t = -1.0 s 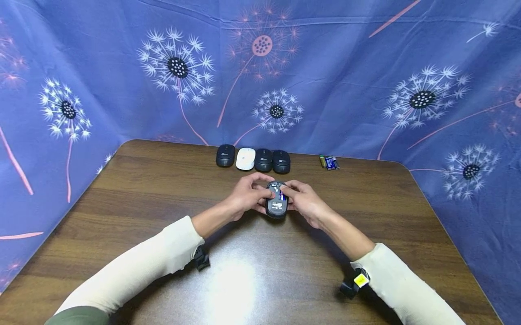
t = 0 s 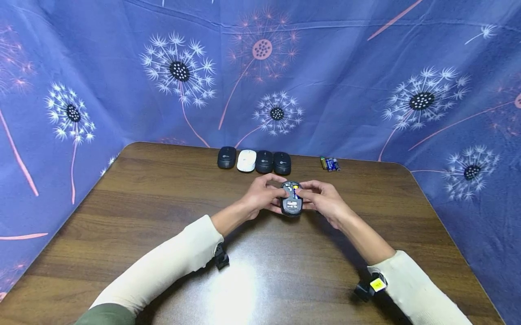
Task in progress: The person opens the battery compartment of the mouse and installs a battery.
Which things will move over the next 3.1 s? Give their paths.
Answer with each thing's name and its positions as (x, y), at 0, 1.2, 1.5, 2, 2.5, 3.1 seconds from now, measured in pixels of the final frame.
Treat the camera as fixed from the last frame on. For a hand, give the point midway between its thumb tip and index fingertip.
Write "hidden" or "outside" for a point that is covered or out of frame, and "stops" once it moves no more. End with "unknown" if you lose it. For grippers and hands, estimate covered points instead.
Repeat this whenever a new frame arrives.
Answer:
black mouse with blue and yellow batteries: (291, 199) (312, 197) (319, 197) (330, 200) (341, 203) (354, 204)
left hand: (292, 189) (313, 190) (319, 191) (331, 194) (341, 197) (349, 202)
right hand: (302, 190) (324, 190) (331, 189) (343, 191) (352, 195) (367, 196)

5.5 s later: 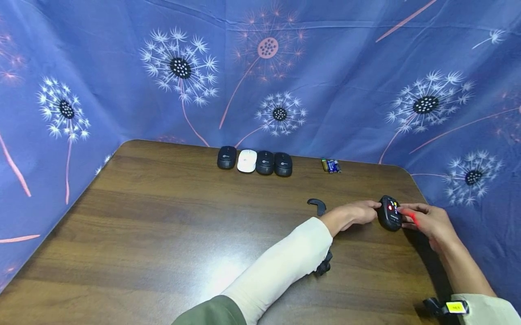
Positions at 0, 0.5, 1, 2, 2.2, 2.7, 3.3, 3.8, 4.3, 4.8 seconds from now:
right hand: (411, 209) (413, 209) (414, 201) (380, 179) (369, 179) (350, 180) (325, 181) (305, 181) (293, 174) (292, 175)

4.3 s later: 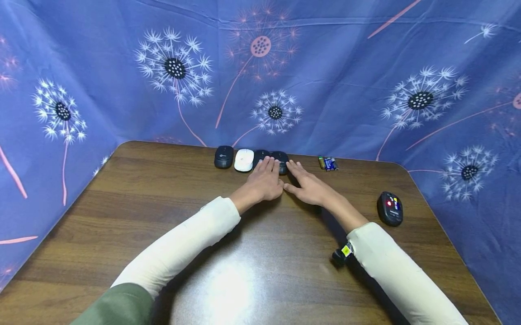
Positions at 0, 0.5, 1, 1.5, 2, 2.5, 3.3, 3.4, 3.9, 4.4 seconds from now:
black wireless mouse: (280, 162) (280, 163) (282, 166) (282, 171) (282, 178) stops
left hand: (286, 170) (285, 172) (286, 176) (286, 181) (286, 187) (284, 193) (276, 184) (275, 184) (277, 187) (280, 185)
right hand: (290, 173) (289, 173) (291, 177) (293, 183) (295, 189) (294, 196) (302, 184) (302, 185) (295, 188) (295, 183)

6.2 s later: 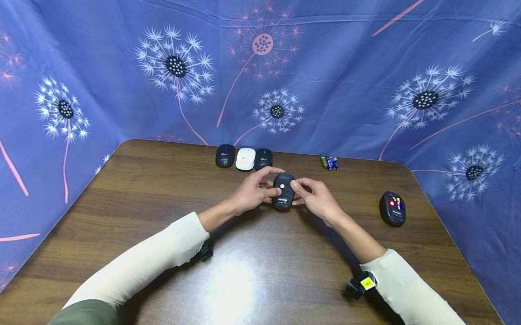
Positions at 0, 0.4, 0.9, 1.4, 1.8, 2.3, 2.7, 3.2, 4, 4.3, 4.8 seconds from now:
black curved battery cover: (287, 179) (286, 176) (286, 179) (286, 176) (285, 174) (285, 173) (289, 169) (296, 167) (309, 175) (314, 180) (325, 183)
right hand: (295, 185) (293, 179) (292, 183) (292, 179) (292, 176) (291, 176) (295, 169) (303, 169) (316, 177) (321, 182) (333, 185)

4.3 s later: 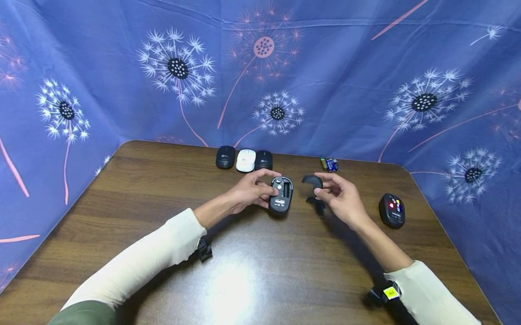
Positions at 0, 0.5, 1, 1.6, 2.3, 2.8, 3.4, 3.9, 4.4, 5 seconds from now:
black curved battery cover: (314, 181) (325, 185) (336, 190) (348, 195) (355, 196) stops
right hand: (321, 183) (333, 186) (343, 191) (356, 196) (364, 198) (364, 191) (357, 180) (354, 177) (351, 173) (348, 166)

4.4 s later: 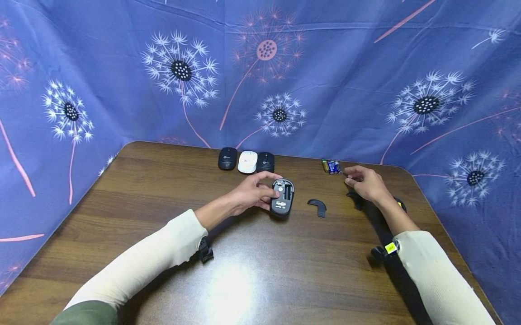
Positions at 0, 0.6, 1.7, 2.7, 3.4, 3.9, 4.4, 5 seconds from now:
black and silver battery: (339, 167) (339, 167) (344, 167) (346, 171) (342, 176) (338, 178) (329, 179) (309, 179)
right hand: (352, 175) (350, 168) (349, 166) (356, 170) (349, 174) (345, 177) (335, 178) (315, 177)

